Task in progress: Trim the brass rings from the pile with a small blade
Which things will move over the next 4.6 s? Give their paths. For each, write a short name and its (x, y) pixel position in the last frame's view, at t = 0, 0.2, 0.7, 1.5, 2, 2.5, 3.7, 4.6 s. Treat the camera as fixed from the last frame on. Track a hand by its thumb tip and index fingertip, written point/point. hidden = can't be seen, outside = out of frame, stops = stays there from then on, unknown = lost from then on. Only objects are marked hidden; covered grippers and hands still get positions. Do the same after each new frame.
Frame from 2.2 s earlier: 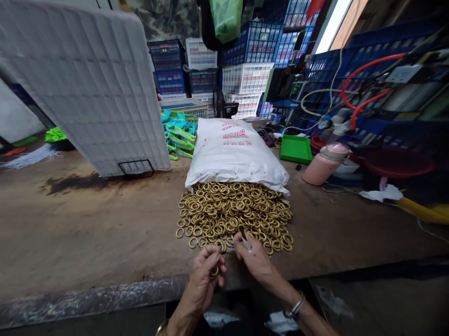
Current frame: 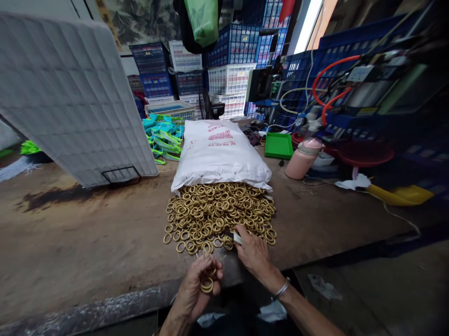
small blade with white-wrapped handle: (236, 238) (236, 236) (238, 237) (235, 237) (236, 243) (226, 254) (237, 246) (230, 248)
bunch of brass rings: (208, 282) (210, 282) (214, 272) (214, 270) (215, 269) hidden (205, 275) (208, 276)
left hand: (211, 258)/(215, 263) (216, 257)/(218, 265) (221, 249)/(221, 249) (221, 245)/(224, 254) (218, 248)/(221, 257) (218, 249)/(217, 259) (211, 253)/(212, 250) (215, 251)/(217, 263)
right hand: (239, 240)/(234, 231) (242, 241)/(233, 232) (238, 238)/(230, 233) (225, 239)/(228, 249) (224, 240)/(227, 252) (234, 261)/(224, 256) (227, 246)/(228, 253) (218, 248)/(223, 255)

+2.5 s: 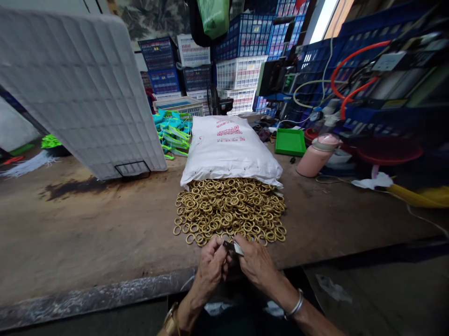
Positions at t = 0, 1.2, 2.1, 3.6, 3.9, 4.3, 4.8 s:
small blade with white-wrapped handle: (234, 247) (246, 241) (239, 241) (244, 233) stops
bunch of brass rings: hidden (215, 266) (218, 266) (215, 265) (217, 266) (221, 257) (218, 257)
left hand: (228, 242)/(227, 251) (221, 245)/(222, 243) (226, 244)/(226, 255) (220, 248)/(221, 249) (222, 248)/(224, 250) (235, 250)/(236, 243) (233, 249)/(235, 252)
right hand: (243, 255)/(233, 249) (236, 239)/(237, 246) (228, 241)/(232, 248) (247, 236)/(248, 235) (249, 236)/(248, 237) (238, 239)/(241, 245) (233, 239)/(233, 243)

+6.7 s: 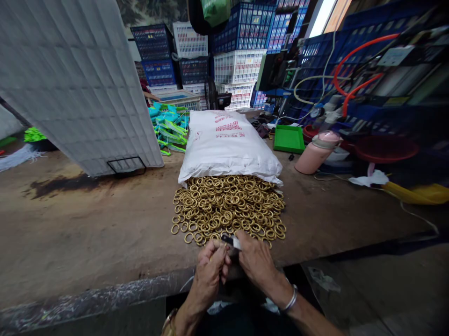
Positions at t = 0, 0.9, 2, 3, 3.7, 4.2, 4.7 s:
small blade with white-wrapped handle: (232, 242) (259, 233) (250, 246) (246, 251) (244, 253) (228, 276) (256, 246)
bunch of brass rings: hidden (221, 279) (222, 272) hidden (232, 309) (221, 316) (227, 306)
left hand: (225, 246)/(227, 256) (226, 256)/(228, 259) (228, 251)/(230, 249) (243, 269)/(248, 277) (232, 275)/(235, 284) (224, 282)/(223, 292) (229, 277)/(239, 291)
right hand: (249, 245)/(239, 242) (266, 242)/(258, 239) (241, 247)/(241, 247) (236, 256)/(240, 264) (233, 259)/(236, 275) (242, 283)/(230, 278) (260, 251)/(252, 246)

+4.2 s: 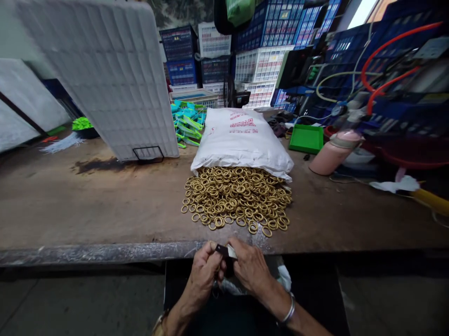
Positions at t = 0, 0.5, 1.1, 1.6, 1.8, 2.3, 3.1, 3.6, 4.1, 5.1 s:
small blade with white-wrapped handle: (227, 251) (256, 231) (257, 224) (256, 234) (255, 230) (254, 229) (242, 238) (253, 234) (252, 231) (249, 229)
bunch of brass rings: (217, 273) (223, 266) (230, 250) hidden hidden hidden hidden (230, 248) (224, 248) (225, 244)
left hand: (222, 248)/(221, 258) (227, 245)/(235, 258) (237, 232)/(236, 239) (242, 229)/(242, 235) (243, 230)/(242, 239) (242, 234)/(241, 243) (240, 232)/(237, 241) (240, 236)/(238, 245) (230, 231)/(234, 230) (239, 237)/(241, 246)
right hand: (239, 258)/(228, 252) (259, 235)/(252, 231) (262, 228)/(258, 226) (249, 232)/(247, 236) (247, 228)/(245, 238) (243, 226)/(243, 235) (253, 246)/(243, 240) (258, 241)/(250, 237) (257, 236)/(254, 230) (239, 230)/(243, 241)

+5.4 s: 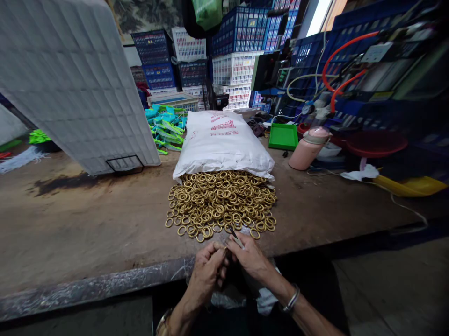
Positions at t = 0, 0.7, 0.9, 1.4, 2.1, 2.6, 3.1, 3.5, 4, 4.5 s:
small blade with white-wrapped handle: (236, 239) (229, 250) (232, 244) (226, 233) (244, 237) (239, 239) (237, 239) (232, 249) (237, 240) (235, 225)
bunch of brass rings: (216, 260) (222, 265) (224, 266) (221, 291) hidden hidden hidden hidden hidden hidden
brass ring: hidden hidden hidden hidden (232, 245) (226, 253) (225, 249) (221, 250) (232, 265) (221, 257)
left hand: (226, 247)/(227, 258) (225, 247)/(223, 258) (229, 259)/(228, 273) (223, 274)/(224, 275) (221, 250)/(217, 237) (224, 248)/(222, 253) (224, 247)/(227, 259) (221, 247)/(222, 256) (232, 264)/(233, 277) (221, 252)/(225, 250)
right hand: (227, 240)/(230, 248) (238, 257)/(230, 252) (245, 251)/(237, 245) (237, 237)/(231, 231) (232, 243)/(237, 250) (228, 245)/(232, 253) (226, 241)/(228, 251) (237, 255)/(227, 251) (246, 248)/(238, 244) (243, 230)/(238, 224)

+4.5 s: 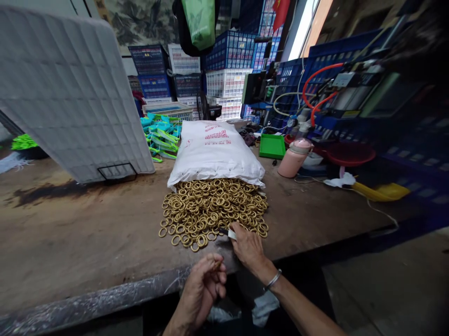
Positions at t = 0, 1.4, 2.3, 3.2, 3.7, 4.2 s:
small blade with white-wrapped handle: (229, 232) (227, 238) (219, 254) (210, 241) (230, 236) (230, 237)
brass ring: (216, 265) hidden hidden (189, 274) hidden hidden
brass ring: hidden (215, 254) (209, 254) (189, 270) hidden hidden
left hand: (216, 260)/(220, 258) (214, 250)/(215, 259) (211, 249)/(212, 258) (190, 251)/(194, 261) (213, 249)/(213, 255) (221, 248)/(219, 256)
right hand: (237, 238)/(232, 231) (218, 244)/(221, 257) (228, 261)/(220, 259) (222, 244)/(215, 241) (217, 245)/(221, 250) (220, 238)/(223, 247)

